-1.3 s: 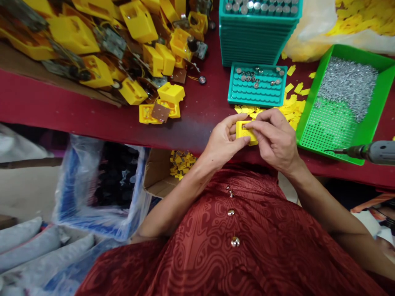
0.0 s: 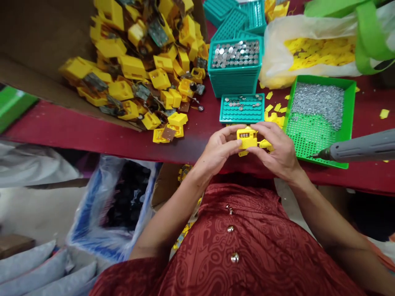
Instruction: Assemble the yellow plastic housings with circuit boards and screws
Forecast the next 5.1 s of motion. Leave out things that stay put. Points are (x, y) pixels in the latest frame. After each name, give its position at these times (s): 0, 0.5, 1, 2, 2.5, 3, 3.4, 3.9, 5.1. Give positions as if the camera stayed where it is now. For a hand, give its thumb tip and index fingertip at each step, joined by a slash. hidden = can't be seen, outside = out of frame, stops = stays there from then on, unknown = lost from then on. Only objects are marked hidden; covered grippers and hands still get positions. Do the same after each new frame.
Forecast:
yellow housing with battery slot: (247, 138) (241, 134) (227, 113) (232, 104) (222, 118) (230, 135) (230, 136) (229, 133) (226, 130)
silver button cell battery: hidden hidden hidden hidden hidden hidden (249, 107) (245, 108) (239, 119)
left hand: (248, 139)/(246, 129) (241, 125)/(245, 126) (232, 100)/(231, 106) (239, 85)/(234, 105) (215, 98)/(226, 113) (223, 122)/(233, 126) (224, 125)/(234, 127) (220, 121)/(231, 123) (219, 122)/(228, 120)
right hand: (245, 147)/(246, 127) (247, 136)/(243, 119) (232, 114)/(232, 111) (239, 106)/(236, 101) (246, 110)/(236, 106) (251, 104)/(247, 102) (247, 107)/(246, 103) (243, 108)/(243, 105) (237, 120)/(237, 117)

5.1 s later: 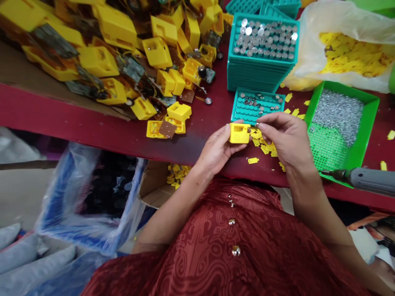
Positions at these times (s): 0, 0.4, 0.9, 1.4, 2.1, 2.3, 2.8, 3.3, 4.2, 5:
yellow housing with battery slot: (239, 133) (243, 136) (239, 133) (238, 133) (240, 133) (240, 133) (240, 135) (233, 139) (231, 133) (237, 137)
silver button cell battery: (257, 125) (248, 127) (238, 130) (237, 129) (239, 129) (239, 129) hidden hidden (226, 130) hidden
silver button cell battery: hidden hidden hidden hidden (267, 117) (266, 119) hidden hidden (229, 130) hidden
silver button cell battery: hidden hidden hidden hidden hidden hidden hidden (271, 109) (260, 118) hidden
left hand: (232, 124)/(243, 122) (241, 127)/(247, 125) (234, 124)/(240, 122) (233, 124)/(238, 122) (234, 124)/(241, 122) (233, 125)/(241, 122) (240, 126)/(244, 125) (236, 132)/(237, 128) (236, 135)/(231, 123) (247, 142)/(239, 127)
right hand: (255, 125)/(256, 122) (245, 132)/(245, 128) (272, 122)/(266, 112) (276, 114)/(271, 111) (266, 116)/(263, 119) (267, 120)/(265, 117) (241, 132)/(242, 134) (271, 114)/(269, 116) (258, 118)/(255, 122) (242, 135)/(245, 136)

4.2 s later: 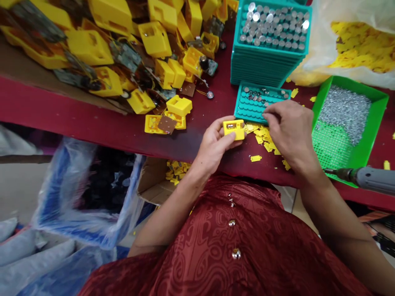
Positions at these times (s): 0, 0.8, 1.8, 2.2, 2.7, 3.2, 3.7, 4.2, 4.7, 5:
yellow housing with battery slot: (234, 130) (240, 133) (247, 138) (246, 139) (236, 140) (244, 141) (244, 141) (244, 142) (247, 142) (249, 140)
small yellow battery cover: (256, 158) (256, 158) (256, 158) (256, 158) (254, 159) (261, 142) (260, 136) (249, 139) (250, 138) (251, 136)
silver button cell battery: (229, 127) hidden (242, 134) (241, 135) (231, 136) (241, 137) (242, 137) hidden hidden hidden
silver button cell battery: (232, 127) hidden (245, 134) (244, 136) (234, 136) (243, 137) (244, 137) hidden hidden hidden
silver button cell battery: (264, 114) hidden (248, 134) (246, 136) (237, 136) (246, 137) (247, 137) hidden hidden hidden
left hand: (240, 131)/(234, 119) (250, 139)/(243, 123) (254, 139)/(250, 128) (253, 144)/(250, 132) (233, 132)/(240, 127) (242, 135)/(246, 129) (245, 135)/(248, 130) (249, 138)/(250, 128) (251, 138)/(253, 127) (250, 137)/(249, 123)
right hand: (262, 114)/(258, 119) (245, 132)/(248, 133) (259, 136)/(259, 137) (256, 135)/(254, 140) (258, 157)/(253, 159) (263, 141)/(261, 141) (259, 135)/(263, 130) (250, 139)/(252, 139) (249, 139)/(254, 139) (251, 138)/(258, 136)

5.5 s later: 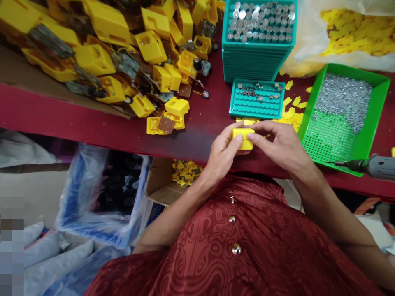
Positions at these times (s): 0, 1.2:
yellow housing with battery slot: (243, 139) (265, 144)
gray electric screwdriver: (380, 168) outside
left hand: (246, 134)/(246, 125) (276, 147)/(268, 130)
right hand: (245, 134)/(246, 132) outside

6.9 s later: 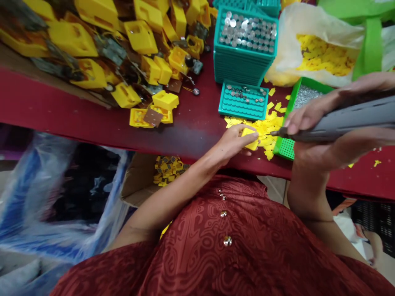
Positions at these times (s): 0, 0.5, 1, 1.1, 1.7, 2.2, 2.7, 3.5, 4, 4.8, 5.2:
yellow housing with battery slot: (250, 138) (169, 176) hidden hidden hidden hidden hidden hidden hidden hidden hidden
yellow housing with wired circuit board: (138, 118) (138, 118) (138, 118) (138, 118) (144, 116) (154, 117) (153, 116) (158, 130) (156, 133) (146, 119) (165, 128)
yellow plastic housing shell: (165, 100) (165, 100) (165, 100) (165, 100) (171, 99) (174, 97) (176, 85) (173, 98) (171, 107) (188, 117) (188, 117)
yellow housing with circuit board: (164, 115) (164, 115) (164, 115) (164, 115) (164, 115) (164, 115) (164, 115) (163, 104) hidden hidden (172, 109)
left hand: (259, 137)/(258, 135) (176, 180)/(176, 179) (168, 167)/(163, 165) (148, 163)/(147, 161) (163, 129)/(135, 110) (165, 128)/(143, 107) (166, 122)/(145, 101) (167, 134)/(162, 118) (168, 135)/(166, 126) (119, 104)/(143, 112) (154, 117)/(170, 121)

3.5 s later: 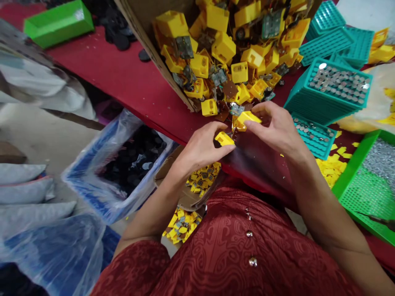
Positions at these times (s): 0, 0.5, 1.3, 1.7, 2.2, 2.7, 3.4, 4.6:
yellow housing with wired circuit board: (225, 140) (222, 142) (221, 130) (236, 142) (253, 157) (251, 169) (259, 172) (263, 176)
yellow plastic housing shell: (249, 119) (241, 125) (252, 136) stops
left hand: (230, 145)/(228, 130) (231, 147)/(228, 137) (225, 120)/(227, 126) (235, 132)/(240, 137) (260, 152)/(256, 146) (251, 174)/(252, 164) (278, 158)/(263, 170) (286, 177)/(268, 178)
right hand: (241, 121)/(248, 114) (239, 131)/(237, 121) (233, 123)/(232, 119) (257, 131)/(260, 131) (282, 145)/(279, 147) (276, 172)/(273, 169) (280, 176)/(276, 176) (289, 184)/(276, 183)

